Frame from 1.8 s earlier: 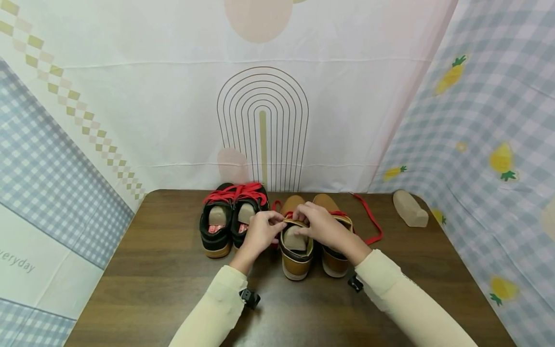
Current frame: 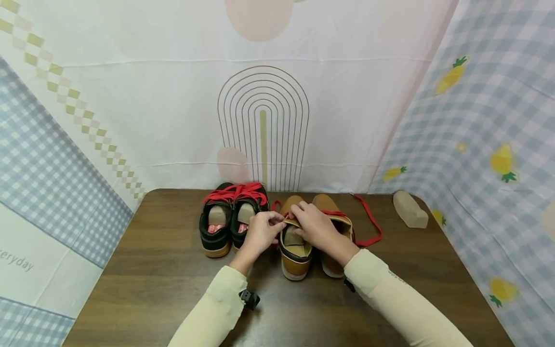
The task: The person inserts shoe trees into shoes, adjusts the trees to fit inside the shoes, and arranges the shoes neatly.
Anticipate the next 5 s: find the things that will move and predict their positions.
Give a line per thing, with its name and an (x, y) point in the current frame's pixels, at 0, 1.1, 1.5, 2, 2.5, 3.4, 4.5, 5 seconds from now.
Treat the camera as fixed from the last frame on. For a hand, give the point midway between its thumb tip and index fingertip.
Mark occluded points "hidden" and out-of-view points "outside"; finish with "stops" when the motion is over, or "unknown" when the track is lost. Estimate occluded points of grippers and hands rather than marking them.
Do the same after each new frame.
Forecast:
left hand: (288, 222) (288, 221) (288, 222) (287, 220) (289, 220) (312, 218) (324, 210) (330, 212)
right hand: (294, 226) (295, 226) (297, 229) (308, 229) (318, 228) (346, 223) (393, 209) (404, 208)

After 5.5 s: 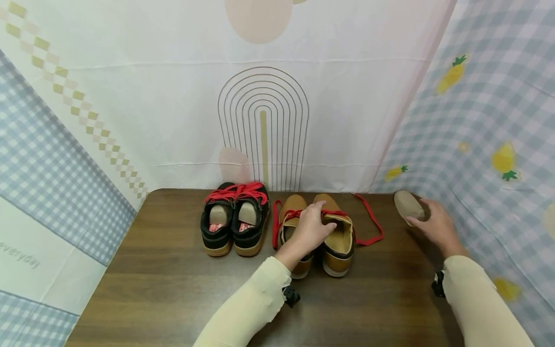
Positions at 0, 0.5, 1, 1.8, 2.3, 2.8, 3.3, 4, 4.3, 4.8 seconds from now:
beige shoe tree: (409, 207) (409, 206) (408, 206) (409, 206) (409, 205) (409, 206) (409, 207) (405, 207) (403, 207) (398, 209)
right hand: (416, 208) (416, 208) (413, 209) (413, 210) (414, 211) (415, 211) (415, 211) (413, 212) (411, 213) (407, 216)

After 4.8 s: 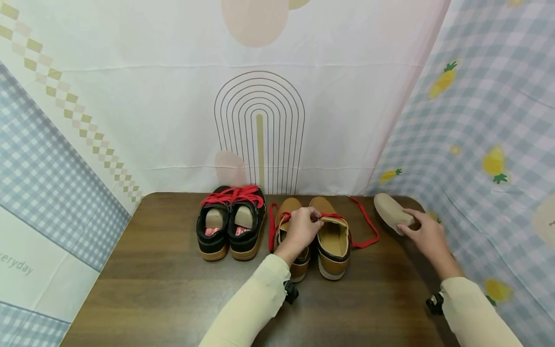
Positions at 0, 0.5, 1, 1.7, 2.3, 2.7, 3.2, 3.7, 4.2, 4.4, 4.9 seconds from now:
beige shoe tree: (393, 212) (387, 215) (382, 218) (376, 222) (372, 227) (369, 231) (362, 238) (354, 243) (349, 244) (346, 244) (340, 240)
right hand: (402, 218) (398, 220) (394, 223) (389, 228) (385, 232) (382, 235) (376, 241) (366, 244) (362, 244) (358, 243) (348, 239)

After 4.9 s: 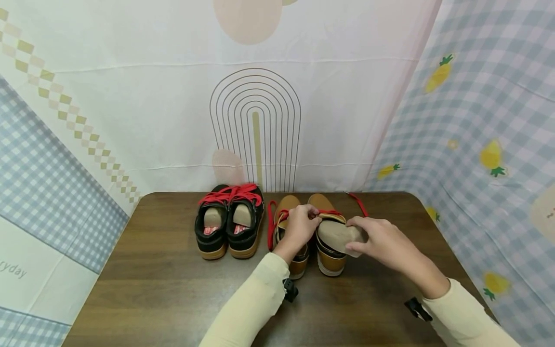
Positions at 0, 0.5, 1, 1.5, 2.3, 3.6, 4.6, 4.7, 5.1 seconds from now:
right hand: (346, 236) (339, 233) (339, 230) (334, 230) (328, 226) (329, 225) stops

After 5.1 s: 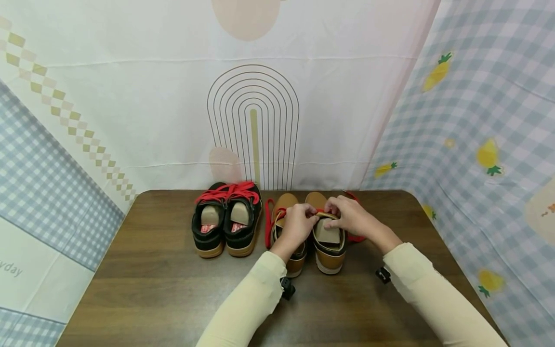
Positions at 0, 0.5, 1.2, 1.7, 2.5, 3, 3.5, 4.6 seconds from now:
left hand: (320, 214) (320, 215) (320, 214) (320, 214) (320, 214) (321, 215) (312, 210) (281, 222)
right hand: (327, 220) (325, 220) (325, 219) (324, 219) (326, 217) (327, 216) (330, 216) (341, 226)

